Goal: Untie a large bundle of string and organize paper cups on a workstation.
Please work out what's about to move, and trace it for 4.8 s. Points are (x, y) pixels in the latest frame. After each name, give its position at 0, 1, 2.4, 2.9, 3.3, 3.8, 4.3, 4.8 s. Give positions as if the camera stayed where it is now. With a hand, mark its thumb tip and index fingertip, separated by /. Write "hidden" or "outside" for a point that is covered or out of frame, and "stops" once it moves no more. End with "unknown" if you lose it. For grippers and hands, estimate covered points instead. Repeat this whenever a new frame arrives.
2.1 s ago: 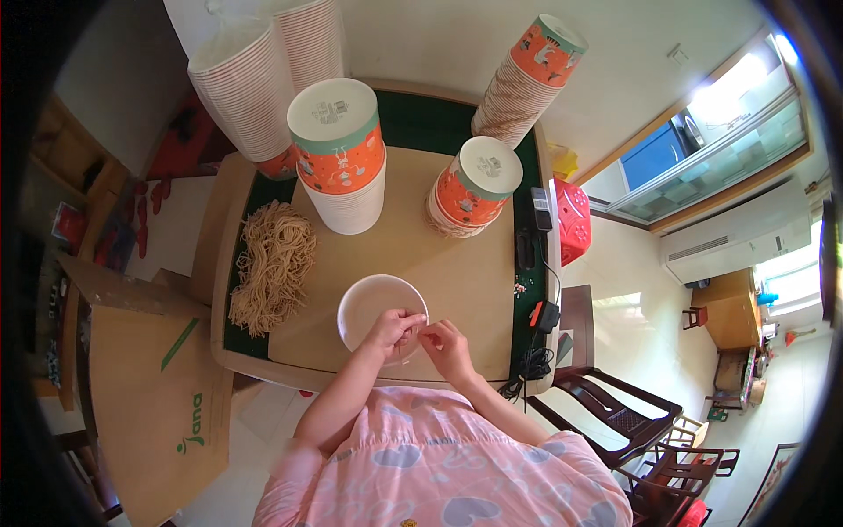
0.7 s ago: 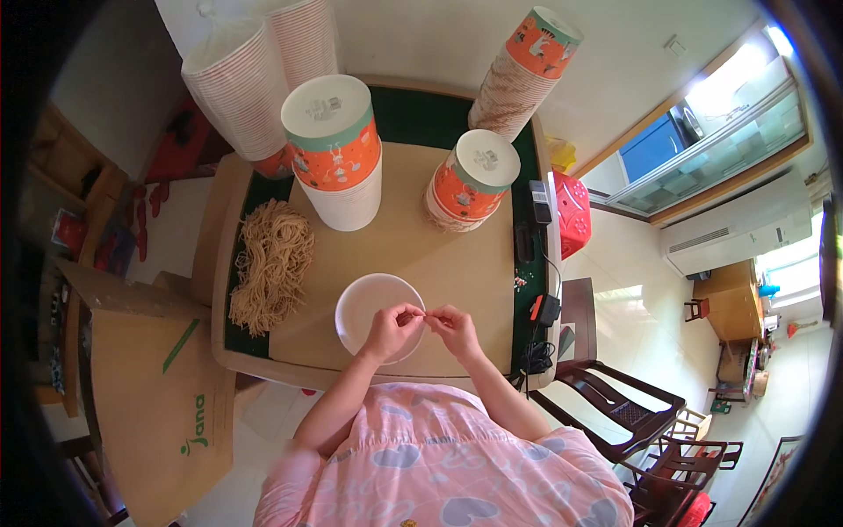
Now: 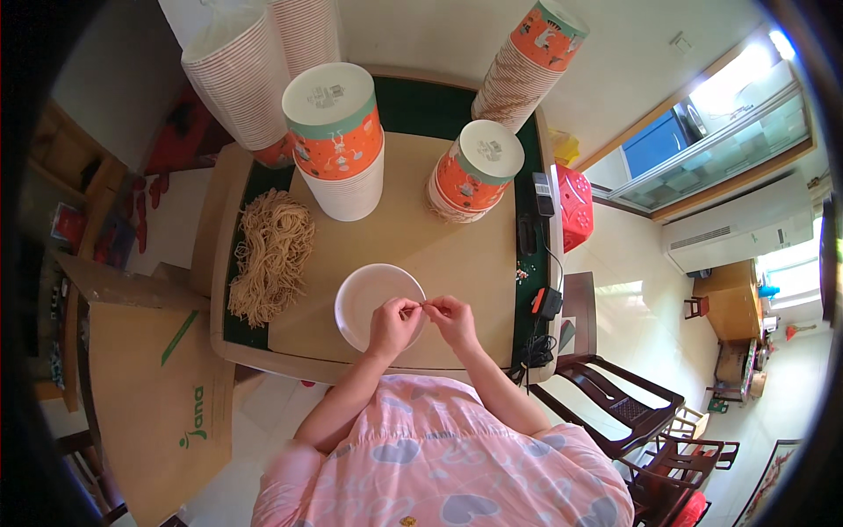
orange paper bucket with white interior: (379, 307) (379, 308) (377, 311) (381, 306) (382, 306) (381, 303) (382, 305) (398, 282)
piece of beige string: (421, 304) (413, 306) (404, 305) (407, 307) (404, 310) (420, 312) (439, 329) (407, 270)
left hand: (419, 309)/(416, 309) (414, 307)/(414, 304) (403, 304)/(407, 307) (400, 302)/(405, 306) (398, 300)/(395, 304) (412, 315)/(412, 318) (447, 348)/(446, 352) (383, 302)/(395, 291)
right hand: (426, 307)/(425, 306) (421, 311)/(423, 308) (414, 310)/(416, 306) (415, 309)/(419, 307) (415, 312)/(417, 310) (428, 312)/(431, 307) (431, 313)/(434, 310) (434, 249)/(434, 245)

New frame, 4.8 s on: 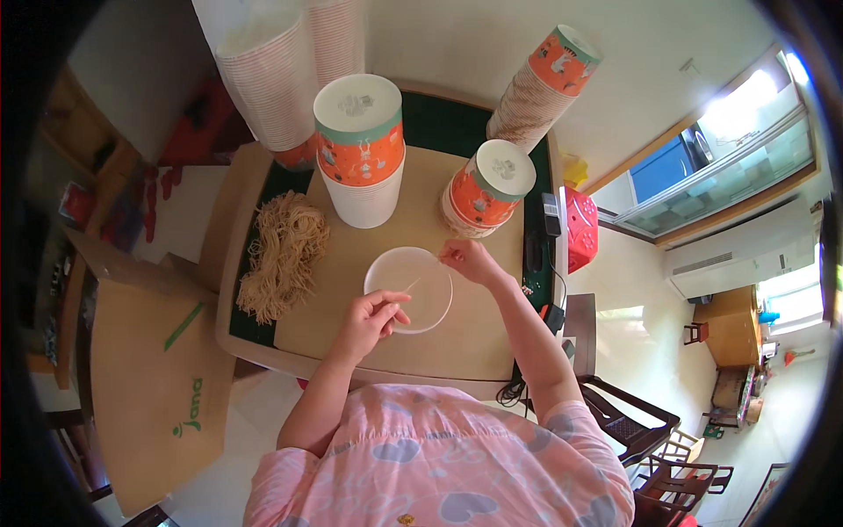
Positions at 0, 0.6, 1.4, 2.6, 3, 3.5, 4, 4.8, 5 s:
orange paper bucket with white interior: (408, 290) (410, 288) (435, 307) (416, 288) (416, 291) (417, 292) (412, 298) (427, 309) (426, 308)
piece of beige string: (419, 278) (399, 260) (383, 305) (425, 318) (422, 316) (427, 319) (441, 324) (452, 324) (450, 323)
left hand: (395, 306)/(407, 296) (351, 268)/(365, 255) (379, 325)/(390, 315) (422, 320)/(426, 311) (421, 318)/(428, 307) (425, 322)/(433, 310) (438, 323)/(442, 319) (448, 324)/(448, 322) (450, 323)/(452, 317)
right hand: (445, 260)/(445, 257) (439, 267)/(439, 254) (395, 360)/(392, 347) (441, 325)/(438, 327) (436, 321)/(430, 324) (438, 322)/(429, 322) (445, 327)/(438, 328) (465, 327)/(462, 310) (460, 328)/(459, 309)

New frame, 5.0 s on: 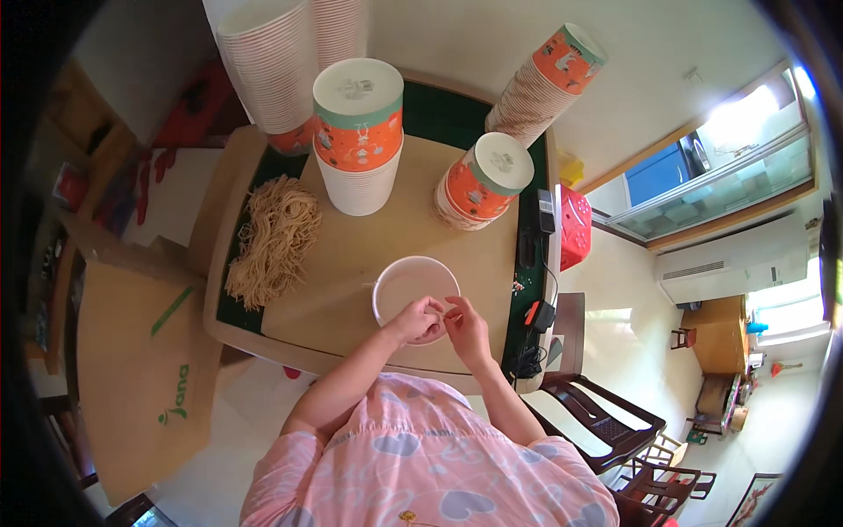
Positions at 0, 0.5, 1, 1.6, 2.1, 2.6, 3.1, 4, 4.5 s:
orange paper bucket with white interior: (416, 299) (413, 298) (413, 297) (410, 295) (409, 293) (408, 292) (403, 292) stops
left hand: (439, 315)/(442, 310) (453, 319)/(451, 318) (454, 317)/(449, 316) (450, 310)/(443, 311) (443, 299)/(440, 317) (440, 304)/(440, 307) (438, 317)/(438, 316) (437, 324)/(437, 322) (436, 317)/(436, 314)
right hand: (449, 321)/(450, 301) (462, 313)/(468, 299) (465, 315)/(465, 309) (465, 312)/(471, 313) (444, 313)/(449, 311) (445, 313)/(448, 311) (446, 311)/(445, 313) (447, 314)/(440, 313) (442, 317)/(439, 311)

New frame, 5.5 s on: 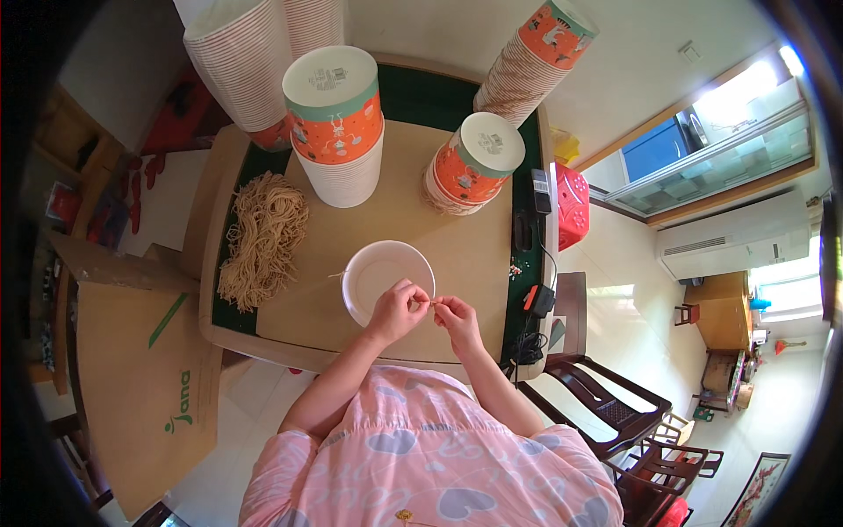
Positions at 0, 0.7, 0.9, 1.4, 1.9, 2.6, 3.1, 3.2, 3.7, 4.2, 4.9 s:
piece of beige string: (429, 302) (428, 303) (423, 302) (418, 301) (418, 302) (414, 295) (422, 297) (422, 297) (413, 298) (414, 301) (425, 306)
left hand: (426, 303)/(423, 302) (423, 303)/(421, 302) (418, 301)/(417, 301) (417, 300)/(416, 293) (418, 301)/(417, 298) (409, 295)/(408, 286) (422, 302)/(418, 296) (421, 301)/(418, 298) (410, 288)/(412, 290) (415, 290)/(411, 292) (417, 309)/(415, 311)
right hand: (437, 304)/(433, 303) (433, 307)/(431, 303) (429, 308)/(429, 302) (425, 308)/(427, 304) (425, 308)/(426, 304) (420, 303)/(425, 296) (422, 306)/(426, 288) (422, 307)/(426, 287) (420, 303)/(423, 300) (421, 303)/(422, 302) (434, 304)/(436, 300)

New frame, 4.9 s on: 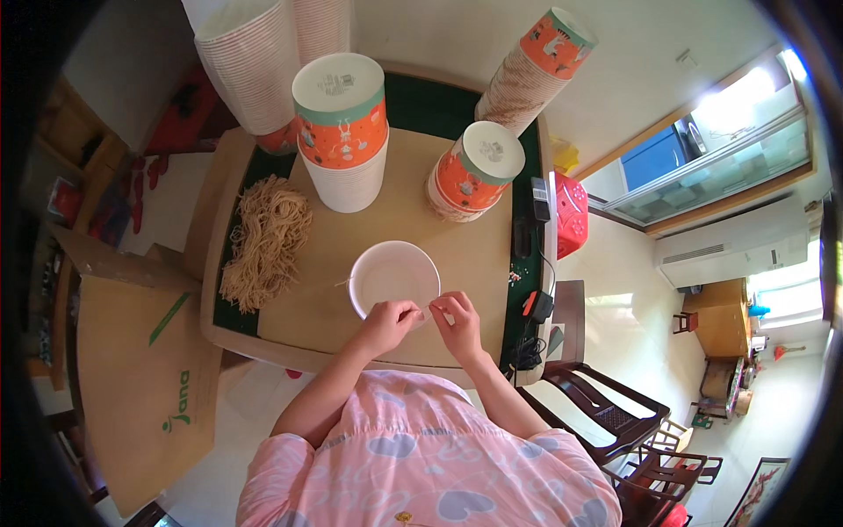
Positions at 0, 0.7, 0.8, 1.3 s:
orange paper bucket with white interior: (394, 285) (391, 300) (394, 305) (399, 302)
piece of beige string: (425, 310) (437, 312) (432, 299) (431, 267)
left hand: (418, 312)/(415, 315) (443, 329)/(441, 330) (423, 312)/(421, 311) (372, 261)/(372, 266)
right hand: (435, 308)/(436, 304) (440, 303)/(442, 299) (441, 294)/(441, 288) (427, 257)/(426, 259)

